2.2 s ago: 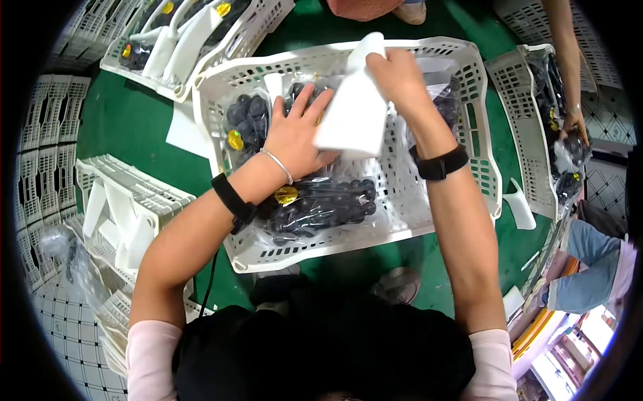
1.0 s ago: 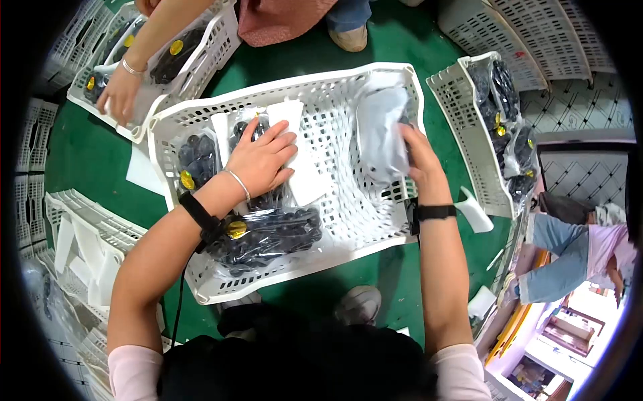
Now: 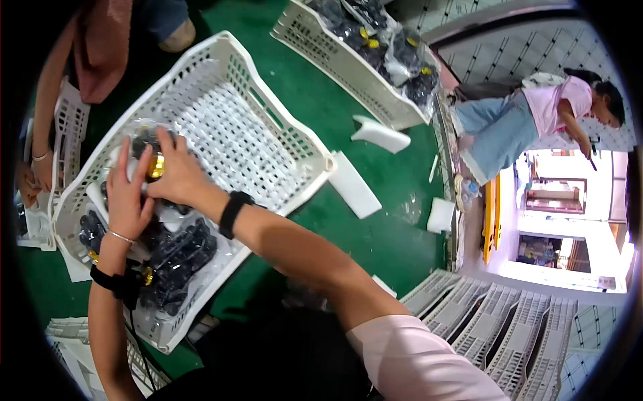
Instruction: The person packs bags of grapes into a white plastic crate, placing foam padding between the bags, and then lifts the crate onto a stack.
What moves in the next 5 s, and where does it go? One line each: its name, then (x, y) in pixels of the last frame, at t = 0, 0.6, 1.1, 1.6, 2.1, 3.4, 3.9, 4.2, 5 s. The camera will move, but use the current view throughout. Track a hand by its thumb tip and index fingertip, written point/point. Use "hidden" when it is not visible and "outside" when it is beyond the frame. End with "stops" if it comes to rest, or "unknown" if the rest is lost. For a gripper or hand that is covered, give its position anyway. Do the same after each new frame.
white foam sheet: (137, 176) (126, 168) stops
bag of dark grapes: (153, 160) (167, 171) (156, 165) stops
white foam strip: (355, 184) (355, 184) (387, 128) (182, 134) (193, 143) hidden (187, 150) (187, 150) (185, 144)
curved white foam piece: (382, 135) (382, 135) (382, 135) (382, 135) (370, 131) (346, 241) stops
bag of dark grapes: hidden hidden hidden hidden hidden (98, 167) (209, 118) (211, 131) (305, 178)
left hand: (145, 191)/(150, 148) (153, 197)/(163, 151) (153, 197)/(162, 150) (161, 192)/(168, 147) (186, 166)/(192, 144) (182, 175)/(183, 151) (186, 167)/(184, 144) stops
right hand: (157, 189)/(172, 127) (356, 172)/(359, 160) (389, 141)/(391, 127) (178, 158)/(177, 147) (371, 127)/(374, 114) (115, 148)/(121, 147) (240, 133)/(245, 99) (221, 154)/(232, 121) (330, 189)/(314, 132)

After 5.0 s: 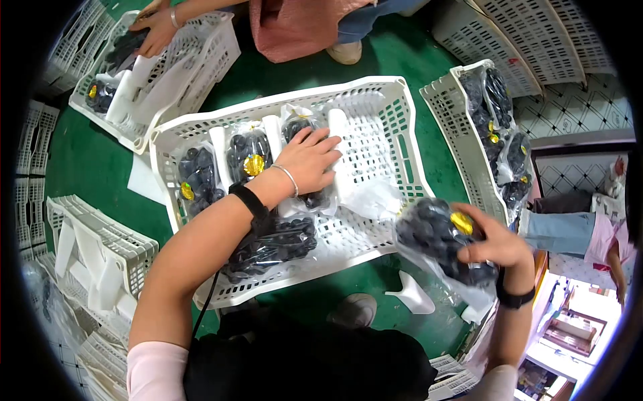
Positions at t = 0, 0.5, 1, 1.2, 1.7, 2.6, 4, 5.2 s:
white plastic crate: (293, 188) (293, 188) (293, 188) (293, 188) (293, 188) (293, 188) (297, 188) (408, 307)
bag of dark grapes: (442, 239) (363, 134) (370, 145) (365, 135) (367, 148) stops
bag of dark grapes: hidden hidden hidden (145, 11) (145, 11) (304, 176) hidden hidden
left hand: (331, 173)/(339, 155) (332, 173)/(342, 153) (328, 198)/(338, 164) (330, 198)/(338, 162) (253, 208)/(257, 173) (291, 168)/(303, 156) (174, 223)/(176, 218) (217, 303)/(222, 296)
right hand: (457, 254)/(452, 206) (346, 156)/(392, 125) (351, 156)/(390, 126) (350, 156)/(384, 123) (407, 294)/(429, 264) (392, 271)/(421, 218) (410, 171)/(418, 163) (530, 325)/(524, 327)

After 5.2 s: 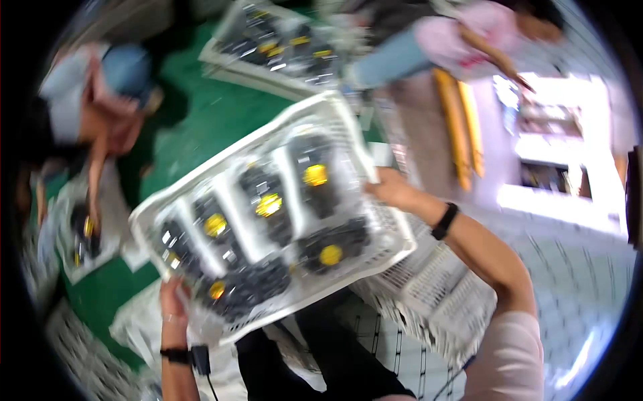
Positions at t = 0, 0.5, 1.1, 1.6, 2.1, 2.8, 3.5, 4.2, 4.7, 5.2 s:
white plastic crate: (273, 221) (478, 352) (538, 322) (529, 320) (508, 305) (529, 300) (521, 307) (548, 309) (571, 316) hidden
left hand: (176, 279)/(177, 276) outside/(151, 397) (591, 258)/(588, 248) (558, 277)/(555, 271) (566, 265)/(568, 255) (546, 265)/(546, 244) (504, 266)/(496, 258) (358, 370)/(342, 342) (254, 394)/(246, 375) (206, 393)/(208, 389)
right hand: (367, 189)/(371, 190) (535, 384)/(547, 360) (482, 394)/(483, 385) (495, 376)/(487, 375) (502, 364)/(496, 364) (482, 373)/(478, 372) (499, 364)/(492, 362) (526, 343)/(520, 341) (544, 341)/(561, 317) (270, 325)/(258, 300)

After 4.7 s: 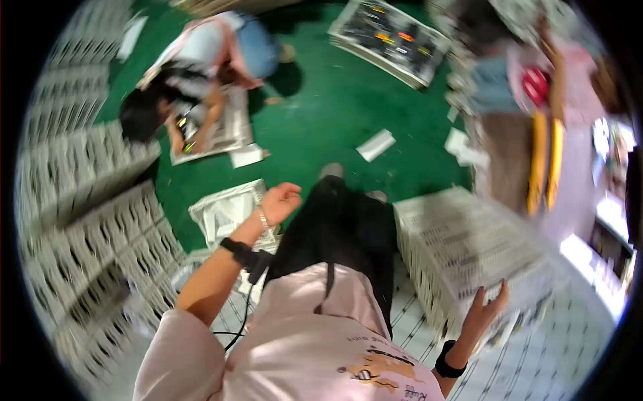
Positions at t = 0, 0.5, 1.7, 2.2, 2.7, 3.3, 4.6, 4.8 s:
white plastic crate: (211, 122) (211, 122) (211, 122) (211, 122) (290, 116) (286, 122) (293, 140) (293, 139)
bag of dark grapes: hidden (195, 149) (259, 162) (266, 160) (277, 153) (275, 154) (292, 170) (292, 171)
bag of dark grapes: hidden (269, 117) (269, 117) (269, 117) (272, 117) (269, 121) (277, 141) (277, 141)
left hand: (294, 200)/(296, 192) (254, 238)/(257, 238) (287, 185)/(283, 181) (267, 162)/(262, 158) (265, 163)/(263, 159) (265, 163)/(262, 161) (288, 184)/(279, 173) (287, 182)/(279, 175)
right hand: (479, 293)/(502, 283) (319, 181)/(320, 170) (279, 150)/(276, 146) (276, 152)/(273, 150) (267, 118)/(265, 109) (275, 117)/(271, 113) (323, 117)/(323, 117) (293, 141)/(291, 138)

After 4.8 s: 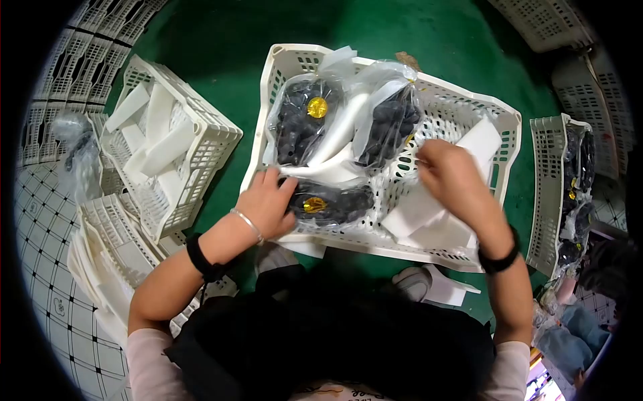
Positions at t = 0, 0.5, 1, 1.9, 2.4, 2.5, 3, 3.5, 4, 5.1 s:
bag of dark grapes: (388, 122) (389, 119) (401, 142) (383, 151) (390, 164) (386, 147) (361, 120) stops
folded white foam strip: (340, 130) (348, 120) (353, 118) (350, 113) (350, 113) (350, 113) (331, 113) (328, 119) stops
long white foam strip: (474, 150) (474, 150) (474, 150) (474, 150) (474, 150) (474, 150) (474, 150) (474, 150) (474, 150) (445, 142)
short white foam strip: (414, 211) (414, 211) (414, 211) (414, 211) (414, 211) (414, 211) (414, 211) (414, 211) (420, 190) (417, 130)
left hand: (293, 209)/(296, 178) (332, 146)/(326, 144) (333, 143)/(325, 130) (387, 160)/(372, 125) (364, 135)/(368, 128) (341, 123)/(351, 120) (333, 179)/(323, 157) (335, 192)/(343, 177) (381, 219)/(378, 148) (399, 177)/(406, 150)
right hand: (427, 165)/(430, 154) (374, 125)/(419, 98) (399, 135)/(424, 119) (394, 136)/(412, 106) (420, 133)/(412, 123) (411, 114)/(400, 109) (365, 104)/(390, 91) (434, 198)/(423, 165) (428, 212)/(433, 179) (438, 158)/(470, 131)

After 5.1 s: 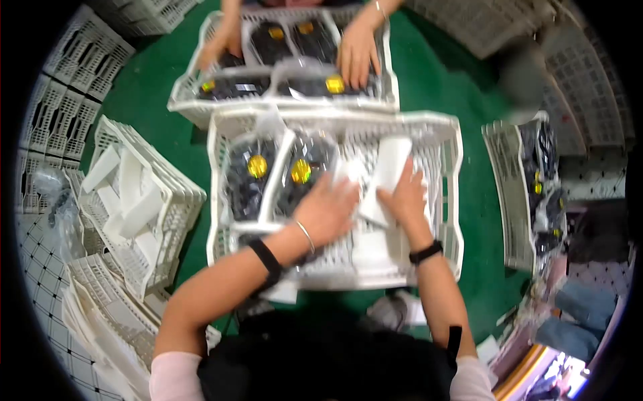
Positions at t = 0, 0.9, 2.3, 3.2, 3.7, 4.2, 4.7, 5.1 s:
short white foam strip: (349, 178) (347, 184) (320, 162) (327, 159) stops
left hand: (348, 219)/(351, 193) (335, 210)/(344, 183) (328, 211)/(334, 187) stops
right hand: (386, 193)/(414, 160) (446, 265)/(452, 237) (315, 94)/(315, 88) (353, 80)/(354, 73) (340, 81)/(343, 73) (346, 75)/(344, 69) (353, 84)/(355, 73) (353, 82)/(355, 73)

